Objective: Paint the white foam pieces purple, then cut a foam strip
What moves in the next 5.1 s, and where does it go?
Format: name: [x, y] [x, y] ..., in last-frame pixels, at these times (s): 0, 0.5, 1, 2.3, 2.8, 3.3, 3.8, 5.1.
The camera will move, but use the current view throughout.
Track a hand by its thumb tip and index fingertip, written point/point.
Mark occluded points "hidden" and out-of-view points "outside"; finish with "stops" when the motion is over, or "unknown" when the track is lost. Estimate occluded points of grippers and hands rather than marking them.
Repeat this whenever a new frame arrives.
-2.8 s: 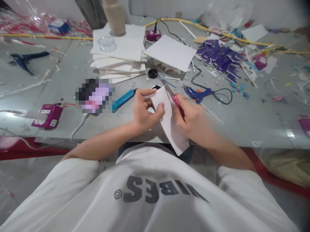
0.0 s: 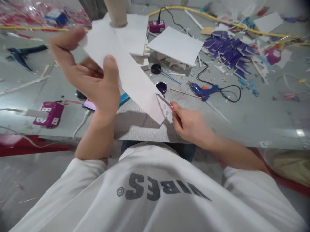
white foam board piece: [127, 72] [109, 69] [95, 67] [157, 64] [158, 93] [161, 104] [163, 114] [163, 122]
pink utility knife: [171, 107] [169, 110] [174, 105] [185, 88] [178, 99] [180, 97] [180, 94] [188, 86]
right hand: [173, 115]/[168, 103] [171, 116]/[166, 107] [172, 108]/[170, 108] [175, 83]/[175, 99] [168, 96]/[172, 107] [171, 94]/[174, 106] [169, 90]/[173, 102] [181, 79]/[179, 95]

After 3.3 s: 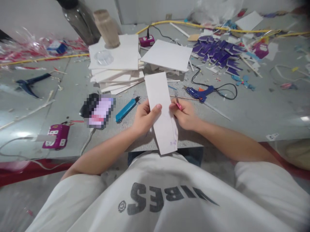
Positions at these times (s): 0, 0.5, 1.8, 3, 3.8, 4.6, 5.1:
white foam board piece: [162, 113] [164, 122] [166, 129] [154, 133] [153, 133] [153, 128] [153, 127]
pink utility knife: [179, 104] [178, 101] [184, 93] [179, 100] [182, 104] [177, 111] [172, 117]
left hand: [161, 104]/[160, 106] [166, 108]/[165, 110] [170, 114]/[169, 114] [163, 113]/[169, 107] [162, 117]/[171, 107] [161, 111]/[167, 105] [159, 107]/[164, 104]
right hand: [170, 104]/[174, 112] [167, 100]/[173, 108] [177, 89]/[177, 102] [182, 89]/[177, 104] [185, 93]/[178, 106] [176, 102]/[173, 116] [172, 110]/[171, 123]

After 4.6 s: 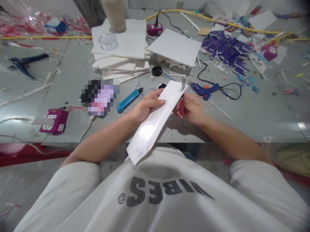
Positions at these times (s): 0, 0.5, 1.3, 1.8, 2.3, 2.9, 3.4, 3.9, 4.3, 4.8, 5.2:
white foam board piece: [156, 120] [157, 118] [161, 118] [158, 109] [166, 83] [169, 87] [158, 75] [141, 68] [135, 64] [122, 57] [110, 50]
pink utility knife: [182, 104] [177, 110] [178, 111] [169, 122] [176, 114] [178, 111] [170, 124] [164, 127] [162, 123] [163, 118] [161, 114]
thin white foam strip: hidden hidden hidden [168, 107] [175, 81] [179, 87] [168, 74] [157, 76] [155, 98] [153, 94] [152, 103]
left hand: [167, 102]/[173, 97] [166, 97]/[170, 96] [169, 99]/[170, 95] [160, 85]/[160, 82] [164, 87]/[164, 89] [170, 92]/[168, 92] [156, 76]/[157, 81] [139, 64]/[144, 72] [127, 60]/[135, 71] [114, 54]/[123, 63] [110, 53]/[113, 54]
right hand: [184, 94]/[177, 110] [178, 102]/[174, 116] [180, 97]/[174, 113] [167, 112]/[168, 125] [175, 98]/[173, 112] [176, 97]/[173, 110] [166, 112]/[170, 124] [162, 123]/[169, 134] [160, 121]/[161, 131] [157, 113]/[163, 126] [158, 117]/[162, 119]

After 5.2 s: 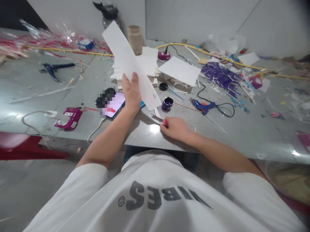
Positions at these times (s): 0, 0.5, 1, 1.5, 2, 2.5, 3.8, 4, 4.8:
white foam board piece: [132, 68] [114, 63] [133, 71] [150, 78] [171, 81] [173, 94] [176, 97] [178, 100] [173, 91]
pink utility knife: [164, 122] [203, 109] [182, 88] [187, 84] [191, 102] [189, 107] [193, 102] [195, 100] [188, 105]
thin white foam strip: [157, 112] [176, 95] [175, 84] hidden hidden hidden hidden hidden hidden
left hand: [133, 70]/[133, 71] [106, 67]/[113, 62] unknown
right hand: [162, 125]/[165, 127] [189, 115]/[206, 114] [179, 93]/[183, 95] [177, 85]/[183, 91] [179, 98]/[186, 110] [173, 105]/[182, 114] [174, 106]/[187, 102] [175, 105]/[188, 100] [170, 110]/[182, 105]

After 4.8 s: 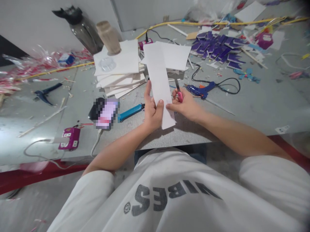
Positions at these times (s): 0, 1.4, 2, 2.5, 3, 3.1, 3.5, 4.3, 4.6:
white foam board piece: [159, 85] [171, 99] [179, 94] [166, 80] [158, 78] [155, 78] [150, 77] [143, 86] [141, 84]
pink utility knife: [180, 95] hidden [202, 79] [194, 86] [174, 116] [170, 122] [170, 122] [183, 101] [188, 95]
left hand: [164, 96]/[145, 81] [164, 100]/[180, 101] [168, 92]/[184, 110] [156, 85]/[173, 93] unknown

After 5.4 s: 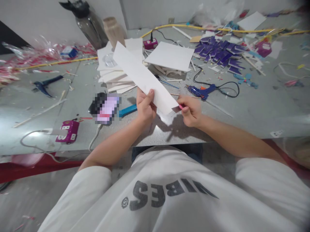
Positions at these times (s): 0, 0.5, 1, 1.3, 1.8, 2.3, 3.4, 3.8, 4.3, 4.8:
white foam board piece: [144, 78] [145, 77] [148, 79] [148, 78] [146, 68] [151, 66] [152, 64] [152, 63] [155, 62] [158, 65]
left hand: [154, 86]/[140, 76] [155, 83]/[144, 77] [155, 88]/[148, 87] [160, 90]/[149, 83] [176, 105]/[162, 95] [177, 107]/[168, 99] [177, 107]/[167, 99] [179, 108]/[168, 99] [179, 111]/[170, 100] [181, 113]/[172, 101]
right hand: [183, 110]/[176, 111] [183, 112]/[175, 112] [184, 114]/[175, 111] [184, 112]/[176, 110] [180, 117]/[175, 110] [179, 112]/[177, 105] [180, 112]/[178, 105] [178, 116]/[177, 110] [181, 110]/[179, 103] [179, 113]/[177, 106]

